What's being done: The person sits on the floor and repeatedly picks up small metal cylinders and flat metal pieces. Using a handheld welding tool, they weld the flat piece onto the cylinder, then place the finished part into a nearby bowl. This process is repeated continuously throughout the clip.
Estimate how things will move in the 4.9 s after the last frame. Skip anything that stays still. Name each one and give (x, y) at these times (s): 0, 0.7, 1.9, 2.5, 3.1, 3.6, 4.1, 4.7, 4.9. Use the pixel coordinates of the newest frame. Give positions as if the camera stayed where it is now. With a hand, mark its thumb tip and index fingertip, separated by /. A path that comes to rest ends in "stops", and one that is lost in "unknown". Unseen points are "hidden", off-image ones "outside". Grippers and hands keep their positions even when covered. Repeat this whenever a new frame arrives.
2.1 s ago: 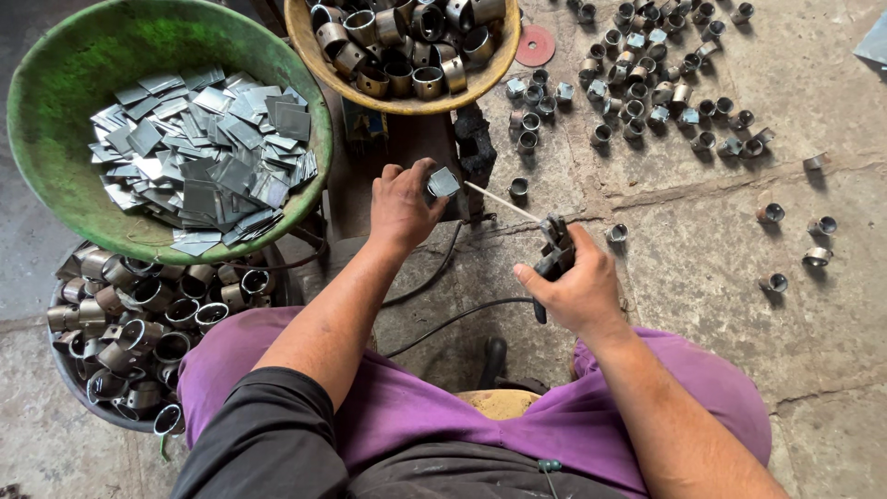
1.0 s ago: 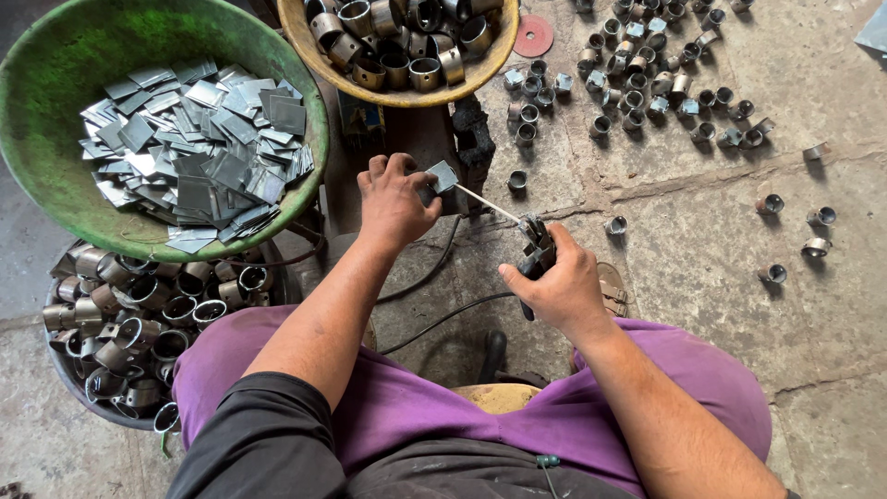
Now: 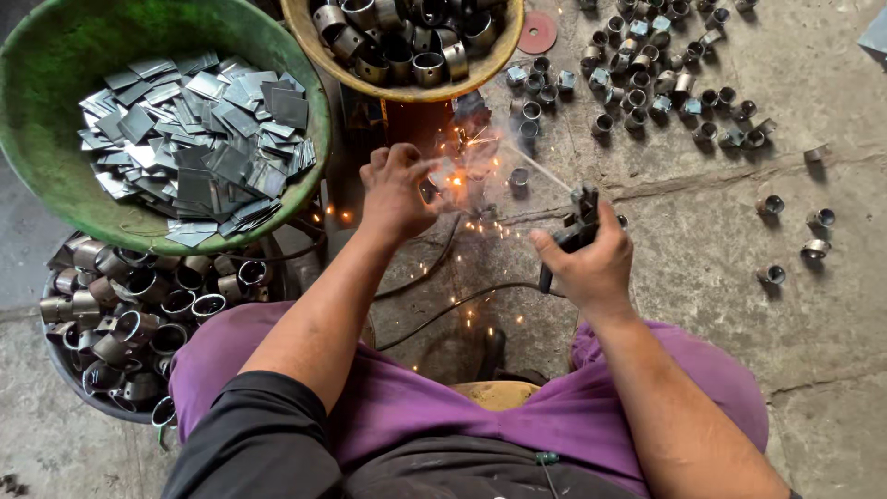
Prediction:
black welding electrode holder: (574, 233) (516, 256) (636, 231) (664, 221) (678, 225) (674, 229) (659, 210) (617, 205) (617, 205)
square metal plate: (442, 173) (443, 179) (446, 183) (461, 181) hidden hidden hidden hidden hidden
short metal cylinder: hidden (438, 190) (444, 194) (456, 191) hidden hidden hidden hidden hidden
short metal cylinder: hidden hidden hidden hidden hidden outside (452, 154) (436, 175) (436, 178)
left hand: (440, 200)/(434, 168) (379, 133)/(369, 92) (430, 189)/(432, 116) (452, 208)/(470, 154) (487, 54)/(471, 24) (463, 27)/outside (438, 153)/(438, 134) (426, 168)/(422, 157) (435, 165)/(419, 148)
right hand: (536, 232)/(569, 219) (484, 269)/(513, 249) (660, 187)/(652, 192) (684, 193)/(674, 198) (699, 200)/(687, 202) (681, 214)/(679, 211) (657, 197)/(656, 194) (600, 196)/(617, 188) (596, 198)/(612, 190)

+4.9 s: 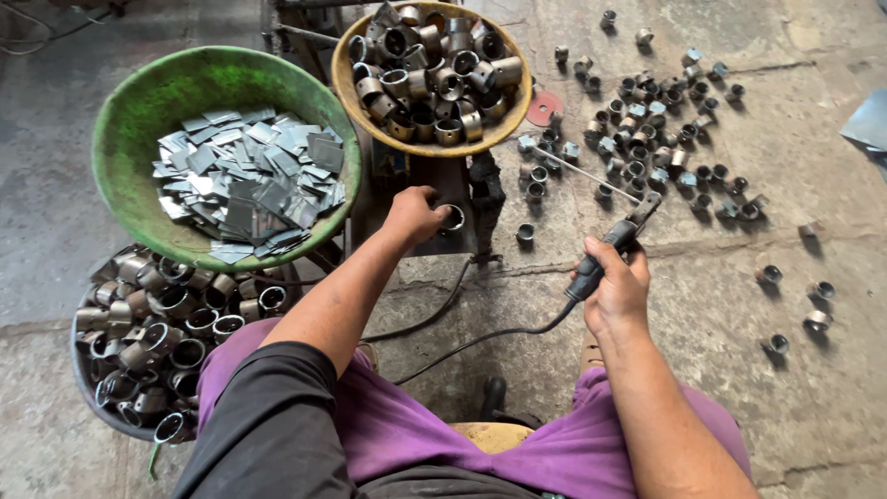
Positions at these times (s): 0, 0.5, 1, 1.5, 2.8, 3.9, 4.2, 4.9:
black welding electrode holder: (610, 249) (603, 257) (598, 255) (591, 255) (579, 256) (536, 277) stops
square metal plate: hidden hidden hidden (404, 194) (454, 209) stops
left hand: (448, 210)/(435, 195) (327, 179)/(319, 152) (311, 172)/(303, 158) (404, 214)/(393, 190) (449, 227)/(447, 215) (444, 233)/(443, 219) (445, 241)/(448, 215) (444, 243)/(449, 215)
right hand: (591, 242)/(606, 236) (584, 252)/(599, 245) (579, 251)/(596, 242) (568, 254)/(587, 243) (541, 272)/(573, 254) (503, 310)/(542, 266) (502, 308)/(538, 265) (500, 308)/(533, 264)

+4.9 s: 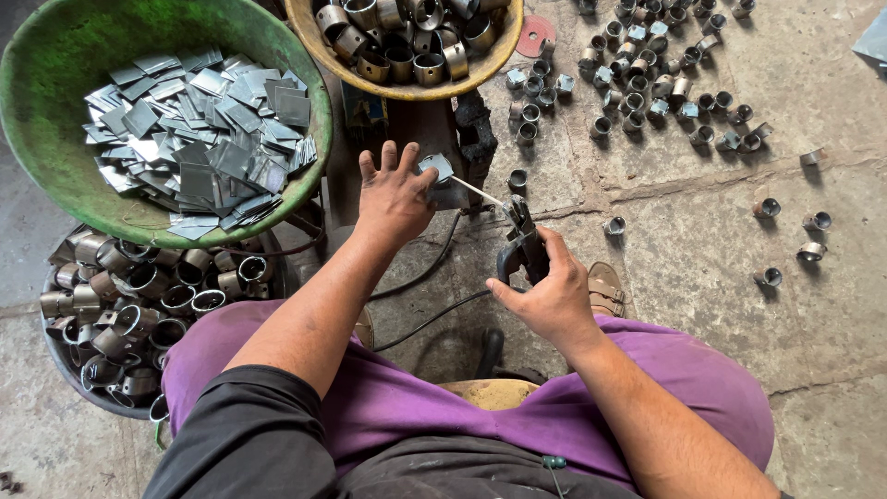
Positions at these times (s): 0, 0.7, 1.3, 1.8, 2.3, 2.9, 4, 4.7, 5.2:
black welding electrode holder: (525, 245) (525, 247) (521, 247) (542, 241) (539, 238) (509, 250) (530, 245) (537, 244) (543, 242)
left hand: (429, 209)/(433, 177) (428, 208)/(432, 176) (412, 199)/(430, 180) (429, 210)/(431, 180) (426, 214)/(429, 186) (380, 152)/(378, 100) (371, 122)/(365, 80) (382, 134)/(378, 85) (381, 137)/(380, 87)
right hand: (493, 283)/(528, 233) (492, 284)/(526, 235) (487, 285)/(520, 238) (498, 272)/(542, 230) (496, 270)/(538, 227) (477, 288)/(513, 235) (487, 277)/(526, 234) (500, 270)/(537, 222) (502, 259)/(538, 222)

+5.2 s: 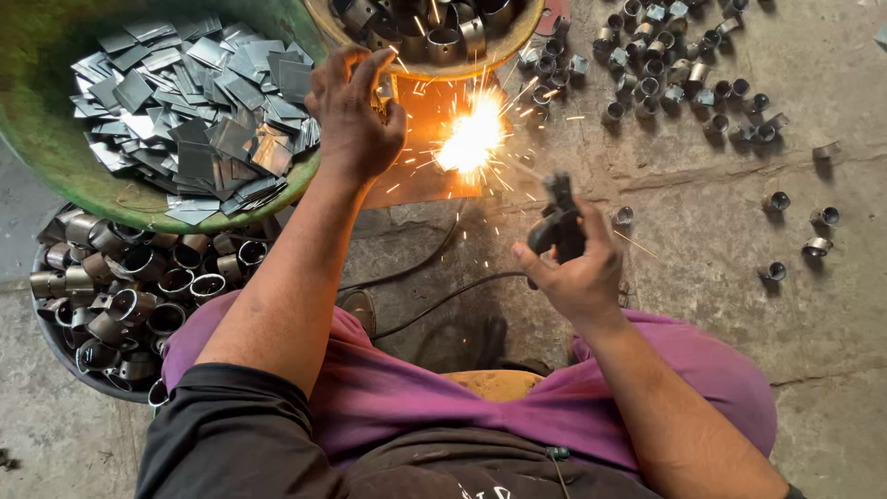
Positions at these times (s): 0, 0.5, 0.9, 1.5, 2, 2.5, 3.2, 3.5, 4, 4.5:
black welding electrode holder: (559, 226) (618, 213) (663, 212) (755, 223) (728, 211) (711, 216) (678, 222) (676, 222) (676, 222) (662, 226)
short metal cylinder: (450, 167) (451, 168) (450, 164) (620, 194) stops
square metal plate: (449, 156) (450, 157) (453, 155) hidden hidden (617, 189) stops
short metal cylinder: hidden hidden hidden hidden (470, 17) (446, 157) (449, 174) stops
square metal plate: hidden hidden hidden hidden hidden hidden hidden hidden (295, 75) (341, 85)
left hand: (390, 109)/(390, 54) (457, 193)/(468, 112) (462, 186)/(473, 113) (522, 37)/(503, 13) (483, 24)/(472, 8) (434, 175)/(447, 165) (279, 115)/(290, 83) (286, 101)/(295, 93) (290, 117)/(296, 80) (343, 117)/(328, 99)
right hand: (515, 243)/(554, 206) (584, 213)/(619, 197) (636, 209)/(669, 185) (774, 200)/(785, 185) (742, 192)/(748, 176) (714, 197)/(724, 182) (678, 203)/(693, 189) (674, 200)/(689, 191) (673, 205)/(689, 190) (663, 205)/(677, 186)

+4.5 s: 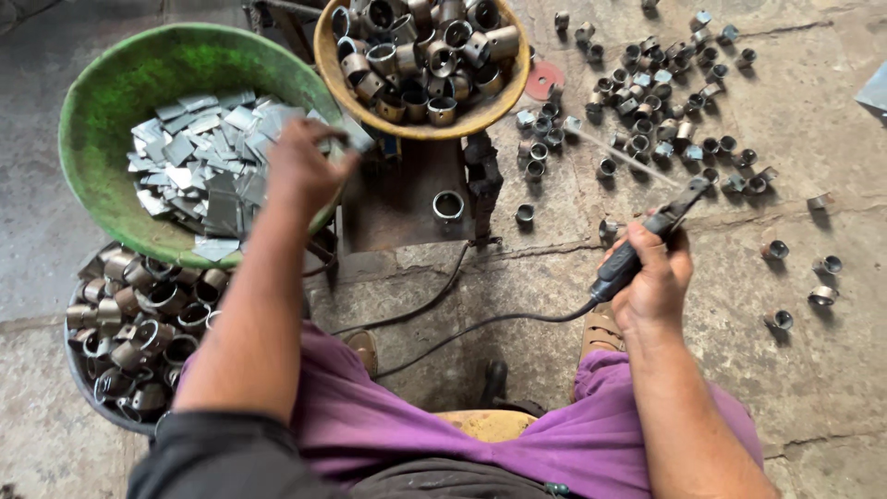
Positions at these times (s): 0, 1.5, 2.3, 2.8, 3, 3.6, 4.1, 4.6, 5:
black welding electrode holder: (640, 247) (571, 254) (541, 259) (541, 257) (542, 258) (528, 262) (516, 263) (521, 262) (585, 247)
square metal plate: (355, 134) (457, 199) (457, 197) (457, 199) (457, 200) stops
left hand: (357, 161)/(345, 147) (455, 218)/(443, 188) (455, 217)/(448, 207) (453, 214)/(448, 192) (450, 222)/(447, 208) (417, 172)/(413, 148) (414, 168)/(407, 145) (409, 167)/(402, 143) (445, 223)/(458, 167)
right hand: (637, 227)/(651, 211) (536, 274)/(571, 247) (511, 287)/(545, 246) (511, 285)/(544, 243) (513, 286)/(547, 245) (496, 289)/(526, 239) (487, 289)/(514, 247) (487, 288)/(518, 246) (548, 253)/(582, 237)

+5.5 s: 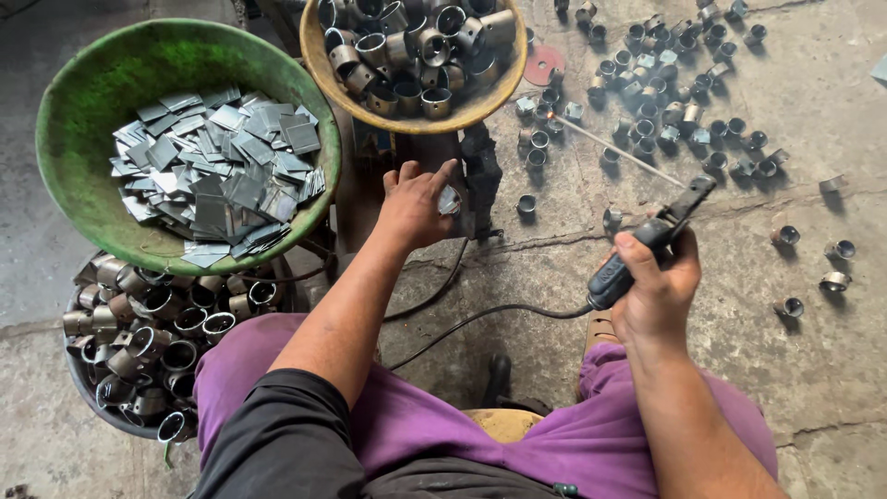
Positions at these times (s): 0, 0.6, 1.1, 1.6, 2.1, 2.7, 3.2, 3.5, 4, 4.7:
black welding electrode holder: (643, 249) (693, 256) (686, 259) (679, 256) (671, 258) (620, 252) (605, 252) (595, 253) (579, 254) (584, 255)
short metal cylinder: (446, 208) (444, 206) (474, 249) (592, 150) hidden hidden hidden hidden hidden hidden
square metal plate: (449, 200) (447, 196) (478, 242) hidden hidden hidden hidden hidden hidden hidden
short metal cylinder: hidden hidden hidden (347, 72) (413, 138) (437, 221) (439, 227) (439, 227) (439, 227) (441, 218)
square metal plate: hidden hidden hidden hidden hidden hidden hidden hidden (391, 202) (449, 206)
left hand: (443, 219)/(450, 160) (440, 220)/(447, 149) (467, 266)/(498, 214) (374, 96)/(343, 52) (388, 163)/(419, 152) (430, 226)/(447, 219) (262, 228)/(302, 198) (252, 225)/(295, 203) (388, 231)/(370, 195) (449, 227)/(430, 191)
right hand: (625, 237)/(654, 215) (687, 246)/(700, 220) (686, 250)/(696, 224) (677, 245)/(688, 222) (670, 245)/(678, 222) (601, 237)/(622, 230) (582, 245)/(604, 235) (571, 245)/(594, 236) (555, 247)/(581, 237) (553, 257)/(580, 241)

